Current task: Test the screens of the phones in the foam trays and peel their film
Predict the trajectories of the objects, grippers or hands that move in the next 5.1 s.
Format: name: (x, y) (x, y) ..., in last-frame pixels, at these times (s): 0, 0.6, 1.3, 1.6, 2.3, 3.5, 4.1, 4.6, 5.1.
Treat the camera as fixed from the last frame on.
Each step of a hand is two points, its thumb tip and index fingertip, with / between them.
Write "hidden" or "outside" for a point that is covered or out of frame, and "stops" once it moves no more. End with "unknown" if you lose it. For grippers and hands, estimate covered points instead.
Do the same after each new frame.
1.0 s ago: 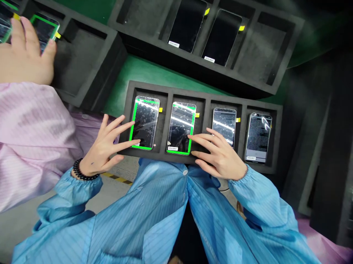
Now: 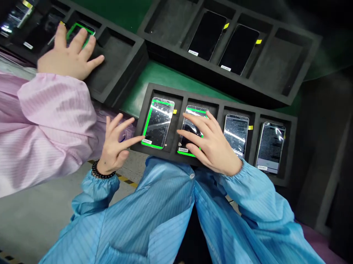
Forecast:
left hand: (127, 153)/(144, 137) (154, 163)/(166, 150) (153, 145)/(162, 137) (157, 138)/(165, 129) (158, 136)/(168, 129) (152, 123)/(164, 101) (147, 126)/(148, 102) stops
right hand: (185, 145)/(178, 134) (183, 163)/(179, 156) (187, 147)/(181, 141) (188, 142)/(182, 138) (189, 138)/(182, 135) (225, 129)/(214, 121) (210, 122)/(208, 113) (200, 137)/(197, 128) (189, 153)/(186, 144)

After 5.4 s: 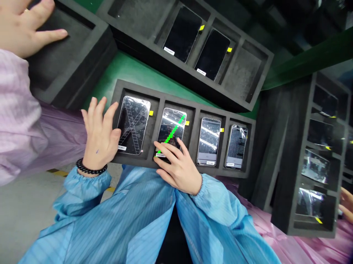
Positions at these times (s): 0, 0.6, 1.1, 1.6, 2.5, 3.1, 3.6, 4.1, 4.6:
right hand: (156, 172)/(153, 161) (166, 155)/(161, 151) (164, 119)/(164, 110) (168, 131)/(167, 123) (177, 161)/(173, 152) (183, 151)/(179, 156) (156, 117)/(154, 108) (150, 116)/(149, 106) (148, 118)/(148, 107)

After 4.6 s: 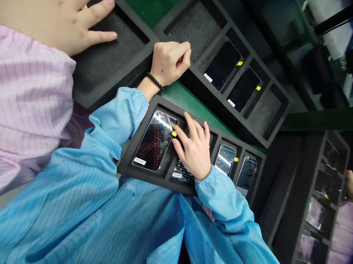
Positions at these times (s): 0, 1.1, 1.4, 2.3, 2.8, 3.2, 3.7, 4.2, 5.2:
left hand: (193, 46)/(182, 62) (187, 45)/(181, 60) (187, 45)/(181, 61) (191, 43)/(182, 61) (192, 44)/(182, 61) (190, 45)/(183, 62) (189, 45)/(183, 62) (190, 43)/(182, 63) (178, 49)/(179, 56)
right hand: (175, 138)/(174, 125) (141, 170)/(139, 158) (134, 178)/(133, 163) (162, 150)/(159, 140) (175, 136)/(173, 127) (180, 131)/(180, 121) (157, 124)/(157, 113) (156, 131)/(156, 119) (155, 172)/(154, 155)

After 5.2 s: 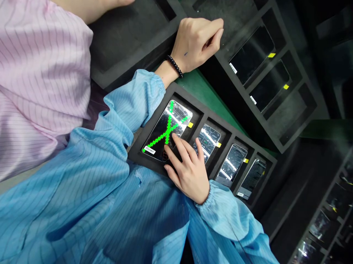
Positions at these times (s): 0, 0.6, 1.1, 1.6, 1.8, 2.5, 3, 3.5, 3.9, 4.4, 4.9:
left hand: (211, 29)/(209, 40) (221, 29)/(208, 42) (206, 24)/(201, 48) (190, 152)/(193, 140) (178, 141)/(186, 121) (181, 140)/(186, 127) (158, 135)/(159, 109) (145, 138)/(141, 118) (148, 149)/(140, 129) (151, 147)/(140, 128) (151, 146)/(139, 128)
right hand: (165, 164)/(165, 147) (175, 167)/(169, 162) unknown

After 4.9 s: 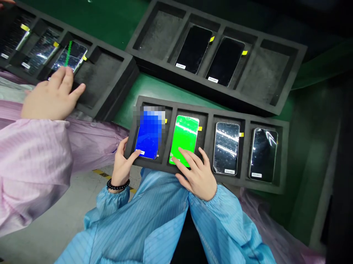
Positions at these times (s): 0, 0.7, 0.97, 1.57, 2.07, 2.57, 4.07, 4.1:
smartphone with clear film and yellow tab: (184, 141) (184, 141) (184, 141) (184, 141) (184, 141) hidden (207, 213) (208, 214)
left hand: (140, 148)/(132, 138) (136, 147)/(132, 138) (136, 147)/(132, 138) (126, 141)/(123, 130) (185, 125)/(186, 121) unknown
right hand: (176, 172)/(172, 159) (177, 173)/(171, 158) (177, 173)/(172, 158) (176, 174)/(172, 158) (193, 174)/(189, 157) (217, 174)/(221, 158) outside/(240, 260) outside/(241, 260)

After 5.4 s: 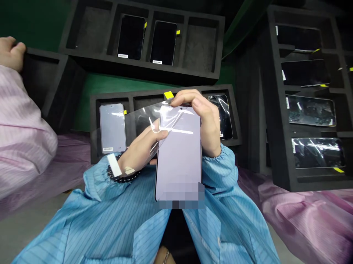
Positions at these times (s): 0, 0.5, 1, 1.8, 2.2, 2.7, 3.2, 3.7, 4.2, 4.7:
smartphone with clear film and yellow tab: (113, 128) (113, 128) (113, 128) (110, 134) (108, 132) (159, 153) (163, 162) (171, 148) (177, 153) (176, 153)
smartphone with clear film and yellow tab: (179, 155) (177, 154) (143, 121) (148, 119) stops
left hand: (173, 131)/(179, 123) (171, 129)/(180, 123) (140, 113)/(141, 111) (91, 103)/(102, 109) (99, 116)/(105, 109) (147, 134)/(150, 114) (146, 146)/(153, 120) (167, 128)/(172, 113) (166, 129)/(175, 112) (166, 127)/(177, 111)
right hand: (180, 99)/(169, 107) (175, 99)/(164, 106) (211, 118)/(202, 115) (201, 121)/(189, 121) (198, 119)/(185, 121) (165, 144)/(180, 156) (172, 197)/(184, 183) (173, 123)/(175, 135) (200, 95)/(168, 106) (192, 94)/(166, 106)

